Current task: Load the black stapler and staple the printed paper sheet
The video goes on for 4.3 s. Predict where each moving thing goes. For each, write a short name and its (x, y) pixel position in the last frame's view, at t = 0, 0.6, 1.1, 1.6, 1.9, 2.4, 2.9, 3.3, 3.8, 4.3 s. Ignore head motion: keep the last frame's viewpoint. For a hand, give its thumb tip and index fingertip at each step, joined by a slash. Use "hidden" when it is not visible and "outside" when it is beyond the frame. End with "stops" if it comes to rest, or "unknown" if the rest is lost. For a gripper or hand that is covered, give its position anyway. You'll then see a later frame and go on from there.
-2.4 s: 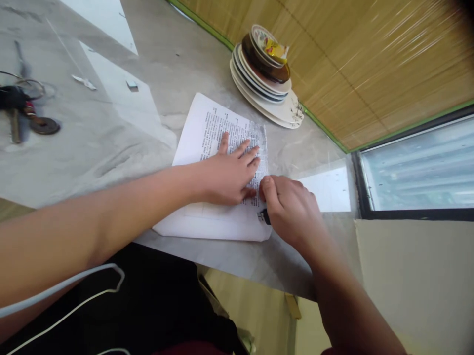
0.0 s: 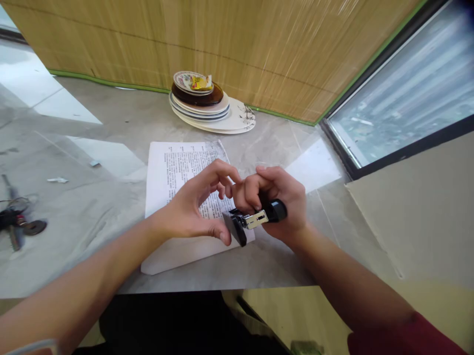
black stapler: (256, 219) (256, 207) (234, 178) (221, 159) (219, 165) (207, 155) (221, 165) (226, 188) (228, 196) (225, 202)
left hand: (229, 254)/(239, 185) (235, 245)/(243, 181) (224, 178)/(221, 162) (208, 161)/(208, 150) (206, 162)/(208, 148) (188, 145)/(199, 149) (202, 167)/(213, 144) (202, 166)/(210, 147) (193, 153)/(197, 142) (179, 151)/(188, 146)
right hand: (268, 151)/(266, 207) (268, 149)/(261, 198) (266, 143)/(230, 163) (249, 163)/(225, 170) (242, 176)/(224, 161) (236, 176)/(215, 172) unknown

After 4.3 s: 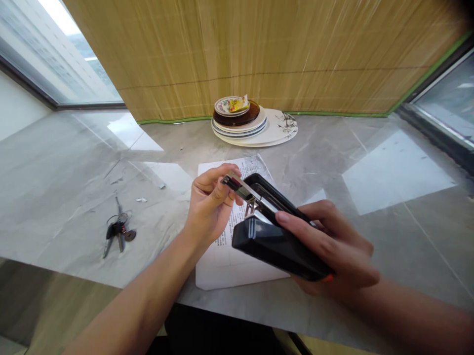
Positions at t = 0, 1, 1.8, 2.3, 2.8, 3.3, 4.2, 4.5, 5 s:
black stapler: (278, 232) (279, 235) (286, 218) (274, 203) (277, 203) (281, 206) (279, 220) (276, 221) (276, 228)
left hand: (229, 181)/(235, 173) (225, 186)/(227, 187) (224, 185)/(234, 174) (223, 186)/(235, 176) (223, 184)/(233, 179) (231, 198)/(226, 190) (227, 221)/(227, 218) (234, 244)/(234, 202) (237, 246)/(227, 216)
right hand: (293, 243)/(279, 212) (294, 246)/(277, 215) (287, 239)/(278, 212) (298, 196)/(279, 215) (298, 197)/(280, 216) (307, 210)/(274, 207) (296, 249)/(277, 220) (290, 248)/(280, 224) (282, 248)/(276, 214)

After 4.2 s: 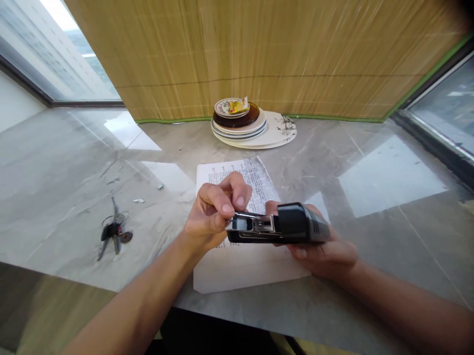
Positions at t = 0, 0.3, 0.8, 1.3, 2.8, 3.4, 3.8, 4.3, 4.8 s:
black stapler: (280, 225) (277, 225) (277, 233) (275, 213) hidden (333, 245) (252, 229) (246, 227) (242, 226)
left hand: (228, 226)/(228, 223) (235, 249)/(235, 206) (237, 251)/(228, 220) (218, 203)/(217, 184) (177, 191)/(189, 181) (182, 183)/(192, 173) (207, 225)/(236, 211) (203, 220)/(227, 223) (211, 226)/(219, 231)
right hand: (296, 254)/(277, 223) (291, 252)/(280, 228) (282, 253)/(276, 218) (279, 232)/(277, 205) unknown

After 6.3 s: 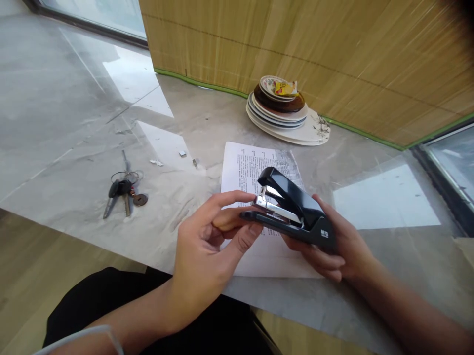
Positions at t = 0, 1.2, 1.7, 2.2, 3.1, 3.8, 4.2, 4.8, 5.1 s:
black stapler: (293, 212) (333, 209) (366, 254) (361, 256) (326, 248) (338, 249) (331, 251) (335, 251) (337, 251)
printed paper sheet: (267, 207) (267, 207) (263, 200) (257, 208) (251, 206) (238, 202) (245, 206) stops
left hand: (264, 227)/(256, 200) (281, 254)/(276, 211) (276, 250)/(267, 216) (282, 284)/(309, 261) (301, 309)/(315, 266) (271, 263)/(284, 237) (294, 286)/(309, 257) (282, 283)/(307, 262) (281, 284)/(310, 263)
right hand: (310, 195)/(294, 243) (350, 222)/(321, 196) (380, 275)/(347, 244) (351, 221)/(335, 234) (313, 216)/(326, 236) (319, 215)/(332, 238) (316, 215)/(330, 238) (308, 218)/(312, 229) (328, 212)/(337, 238)

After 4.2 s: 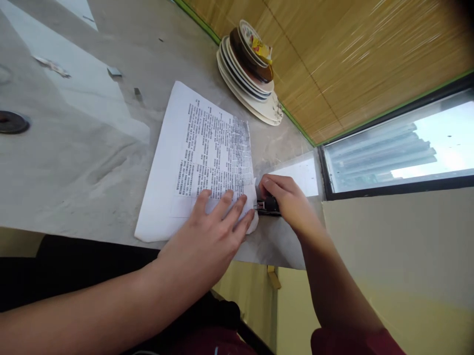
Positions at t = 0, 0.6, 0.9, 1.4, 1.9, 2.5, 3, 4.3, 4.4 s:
black stapler: (270, 206) (272, 206) (274, 206) (290, 200) (223, 173) (230, 173) (229, 175) stops
printed paper sheet: (201, 168) (202, 168) (202, 169) (205, 166) (204, 151) (204, 137) stops
short dark staple strip: (138, 94) (138, 94) (138, 94) (138, 94) (138, 94) (138, 94) hidden (84, 76) (84, 91)
left hand: (239, 235)/(254, 212) (230, 235)/(251, 216) (229, 236)/(253, 217) (242, 234)/(253, 209) (196, 203)/(202, 189) (125, 109)/(142, 112) (113, 115)/(134, 115) (87, 90)/(91, 79) (84, 101)/(104, 96)
right hand: (264, 179)/(271, 197) (257, 183)/(257, 192) (274, 176)/(276, 196) (286, 177)/(295, 197) (220, 147)/(243, 158) (249, 166)/(235, 162) (235, 191)/(229, 180) stops

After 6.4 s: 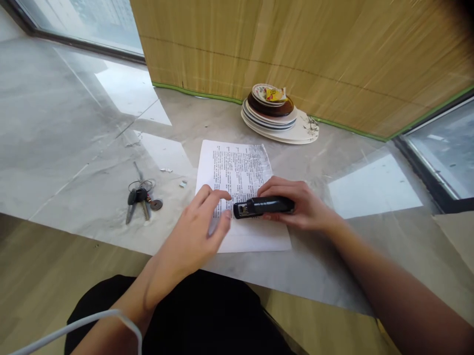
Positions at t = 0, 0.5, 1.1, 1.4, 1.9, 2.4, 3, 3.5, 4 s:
black stapler: (263, 206) (267, 202) (262, 207) (262, 208) (263, 207) (263, 209) (264, 209) (267, 207) (261, 223)
silver staple strip: hidden hidden (215, 203) (220, 201) (224, 207) hidden hidden hidden hidden
left hand: (226, 209)/(233, 203) (218, 210)/(224, 205) (209, 204)/(216, 199) (216, 205)/(224, 199) (223, 209)/(225, 204) (229, 219)/(231, 217) (227, 219)/(232, 212) (216, 221)/(229, 223) (230, 220)/(233, 223)
right hand: (263, 219)/(258, 206) (268, 214)/(265, 202) (264, 216)/(260, 207) (265, 215)/(260, 207) (266, 215)/(261, 207) (268, 216)/(263, 209) (267, 216)/(263, 208) (269, 217)/(265, 209) (260, 238)/(257, 223)

